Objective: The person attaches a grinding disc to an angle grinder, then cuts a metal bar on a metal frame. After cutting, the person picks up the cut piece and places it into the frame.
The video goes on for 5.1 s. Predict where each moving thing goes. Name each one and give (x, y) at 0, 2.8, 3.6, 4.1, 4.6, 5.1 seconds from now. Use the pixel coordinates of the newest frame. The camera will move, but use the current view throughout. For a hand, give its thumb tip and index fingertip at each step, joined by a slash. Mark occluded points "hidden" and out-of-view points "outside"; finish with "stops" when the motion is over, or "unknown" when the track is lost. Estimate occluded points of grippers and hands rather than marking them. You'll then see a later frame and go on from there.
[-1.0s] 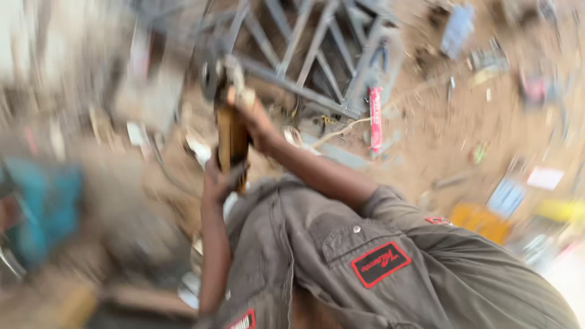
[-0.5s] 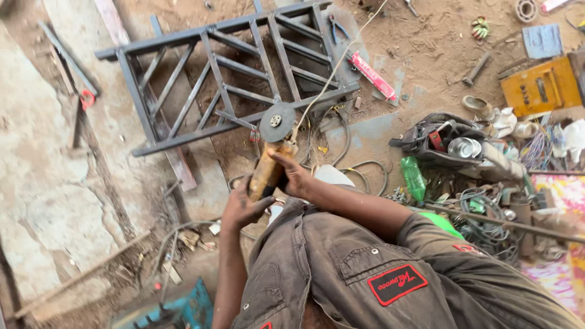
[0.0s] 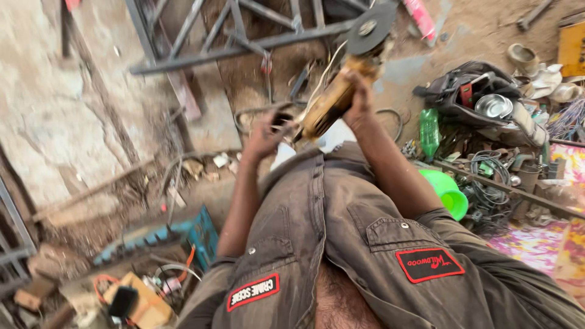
yellow angle grinder: (346, 82) (307, 98) (313, 59) (300, 68) (291, 68) (291, 69)
short square metal bar: hidden (277, 70) (271, 44) stops
left hand: (293, 126)/(289, 105) (284, 76)/(276, 83) (315, 87)/(307, 93) (316, 92)/(313, 98) (304, 77)/(283, 75) (303, 77)/(283, 74)
right hand: (348, 75)/(343, 70) (302, 93)/(303, 94) (306, 48)/(304, 52) (291, 64)/(293, 66) (283, 73)/(287, 76) (283, 73)/(289, 76)

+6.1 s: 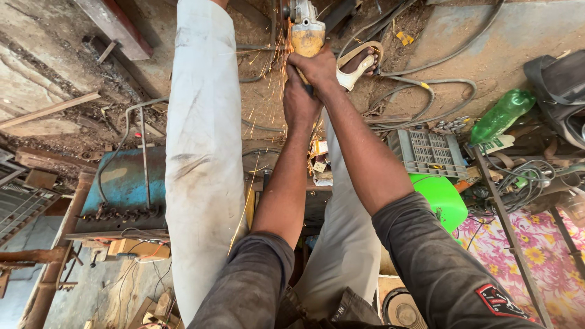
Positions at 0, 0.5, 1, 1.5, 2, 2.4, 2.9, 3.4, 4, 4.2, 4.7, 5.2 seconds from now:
yellow angle grinder: (307, 49) (309, 46) (311, 48) (307, 47) (306, 41) (307, 41) (308, 40) (310, 41) (310, 35) (309, 34) stops
left hand: (324, 84)/(290, 62) (330, 83)/(296, 62) (330, 84)/(295, 63) (326, 84)/(294, 64) (324, 79)/(295, 63) (324, 80)/(296, 62) (324, 79)/(296, 61) (329, 80)/(299, 62) (329, 75)/(298, 56) (329, 72)/(297, 54) stops
right hand: (291, 57)/(307, 50) (294, 57)/(312, 49) (295, 56)/(313, 46) (293, 57)/(312, 46) (293, 54)/(309, 47) (292, 51)/(311, 47) (292, 51)/(308, 44) (294, 52)/(309, 42) (294, 44)/(311, 33) stops

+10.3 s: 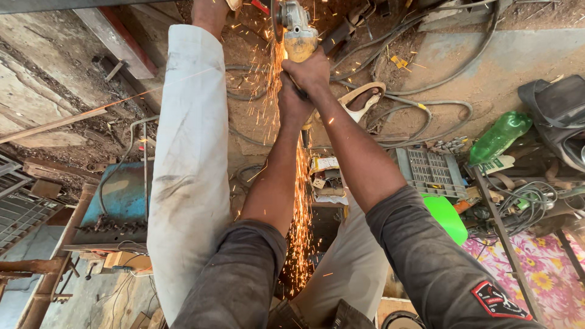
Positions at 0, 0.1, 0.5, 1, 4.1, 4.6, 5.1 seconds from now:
yellow angle grinder: (301, 51) (301, 53) (299, 50) (316, 102) (324, 133) (317, 130) (325, 128)
short square metal bar: hidden hidden hidden (278, 1) hidden hidden (192, 1)
left hand: (322, 89)/(293, 73) (322, 89)/(291, 72) (321, 89)/(295, 72) (331, 135)/(306, 121) outside outside outside
right hand: (286, 63)/(314, 53) (286, 63)/(313, 54) (287, 63)/(313, 53) (302, 111)/(320, 101) (314, 134)/(317, 126) (306, 130)/(311, 121) (313, 129)/(319, 118)

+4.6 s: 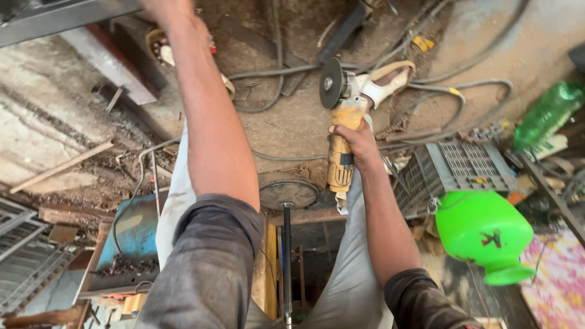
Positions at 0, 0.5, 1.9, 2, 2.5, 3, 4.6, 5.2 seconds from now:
yellow angle grinder: (346, 128) (355, 124) (375, 115) (376, 116) (377, 118) (376, 117) (391, 113) (393, 114)
short square metal bar: hidden (191, 9) (252, 28) (257, 51) (266, 58) (281, 46) (309, 8) outside
left hand: outside outside (271, 24)/(247, 17) (282, 46)/(266, 49) (259, 67)/(269, 65) (283, 48)/(281, 45) outside outside
right hand: (333, 129)/(337, 119) (341, 128)/(347, 115) (364, 115)/(365, 98) (366, 114)/(368, 98) (366, 118)/(369, 105) (365, 116)/(370, 102) (380, 115)/(385, 105) (381, 115)/(386, 106)

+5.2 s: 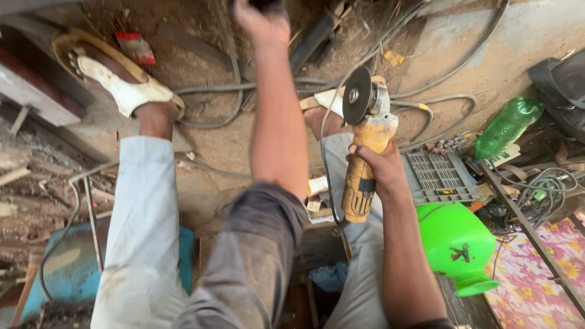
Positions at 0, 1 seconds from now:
short square metal bar: (261, 5) (249, 12)
left hand: outside (237, 23)/(248, 10)

